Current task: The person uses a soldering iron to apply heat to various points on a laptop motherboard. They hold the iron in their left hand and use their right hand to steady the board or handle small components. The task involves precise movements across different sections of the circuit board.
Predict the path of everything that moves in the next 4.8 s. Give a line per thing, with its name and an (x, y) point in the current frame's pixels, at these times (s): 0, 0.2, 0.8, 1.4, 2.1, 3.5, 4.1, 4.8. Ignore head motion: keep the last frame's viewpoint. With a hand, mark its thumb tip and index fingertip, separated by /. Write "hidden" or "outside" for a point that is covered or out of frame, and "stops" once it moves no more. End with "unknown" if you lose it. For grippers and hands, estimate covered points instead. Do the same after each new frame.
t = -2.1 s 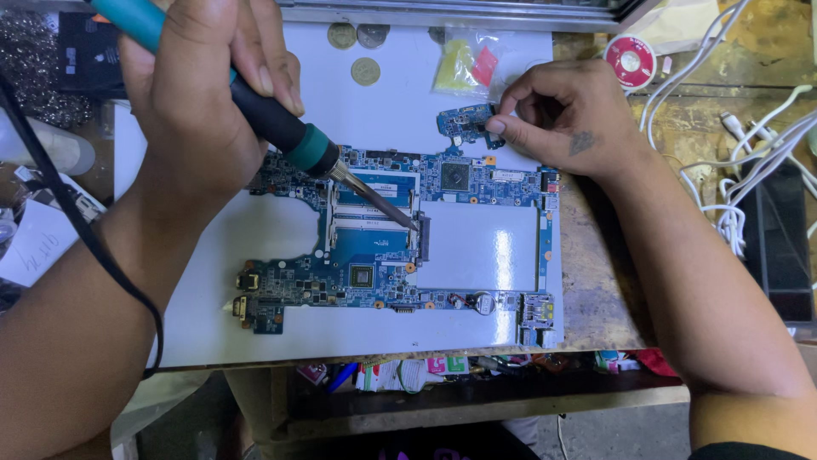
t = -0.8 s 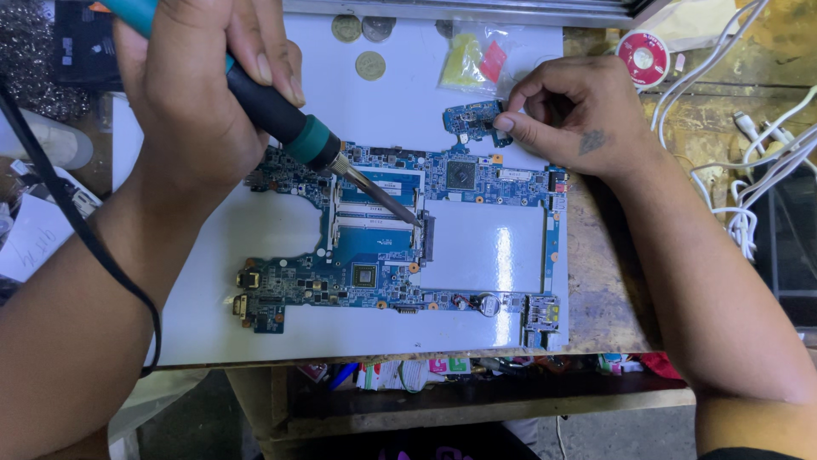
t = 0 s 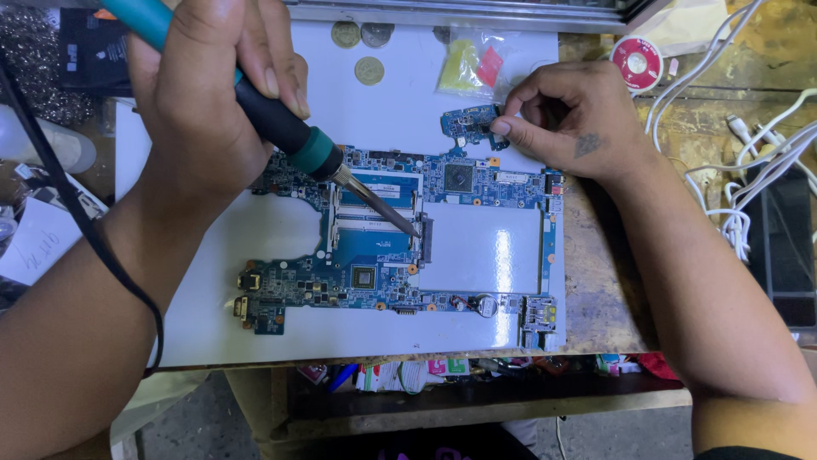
teal and black soldering iron: (283, 129) (284, 130) (287, 113) (289, 117) (289, 117) (293, 129) stops
left hand: outside/(250, 95) (216, 2)/(254, 95) outside/(252, 68) outside/(256, 81) outside/(259, 78) outside/(266, 94) outside/(271, 95) (257, 18)/(269, 91)

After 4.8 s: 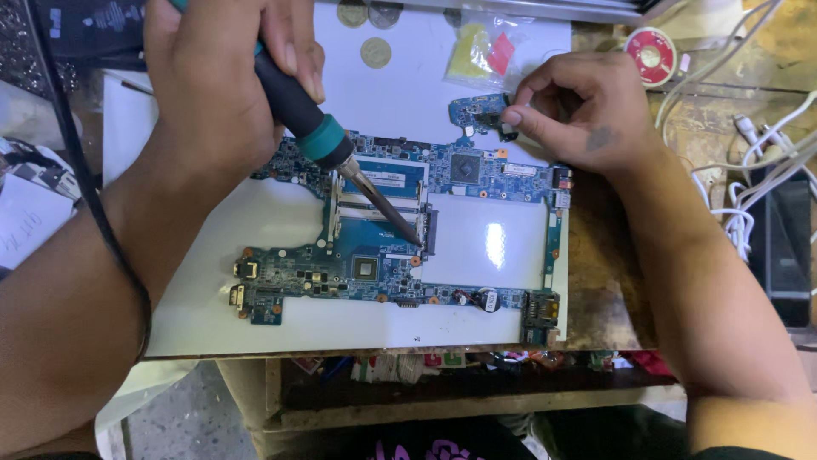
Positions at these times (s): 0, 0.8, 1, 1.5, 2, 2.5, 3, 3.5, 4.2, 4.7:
teal and black soldering iron: (299, 112) (301, 124) (301, 121) (303, 119) (301, 119) (300, 120) (248, 66) (232, 51) (250, 68) (273, 94)
left hand: outside/(271, 73) (258, 19)/(278, 84) (258, 23)/(280, 79) (252, 11)/(279, 79) (253, 11)/(278, 81) (251, 7)/(272, 80) outside/(194, 35) outside/(175, 24) outside/(195, 29) outside/(233, 54)

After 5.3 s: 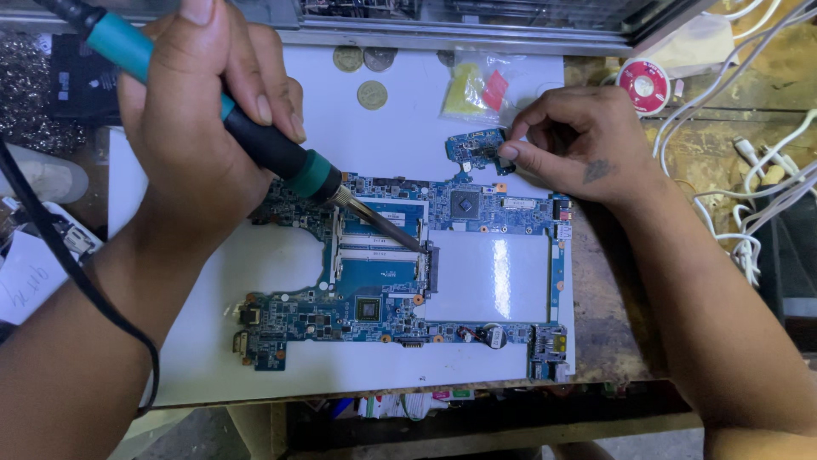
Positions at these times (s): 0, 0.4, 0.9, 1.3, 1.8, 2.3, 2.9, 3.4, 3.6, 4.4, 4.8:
left hand: (196, 20)/(240, 124) (170, 1)/(223, 111) (193, 22)/(239, 122) (188, 16)/(231, 125) (181, 21)/(223, 124) (184, 20)/(224, 118) (187, 21)/(225, 120) (192, 29)/(231, 124) (176, 38)/(230, 123) (207, 33)/(247, 120) (170, 8)/(221, 115)
right hand: (505, 155)/(517, 138) (503, 150)/(518, 135) (503, 150)/(517, 136) (503, 152)/(518, 138) (503, 151)/(517, 136) (502, 150)/(519, 137) (540, 113)/(518, 134) (551, 107)/(540, 141) (544, 115)/(545, 143) (534, 117)/(567, 146) (539, 117)/(568, 148)

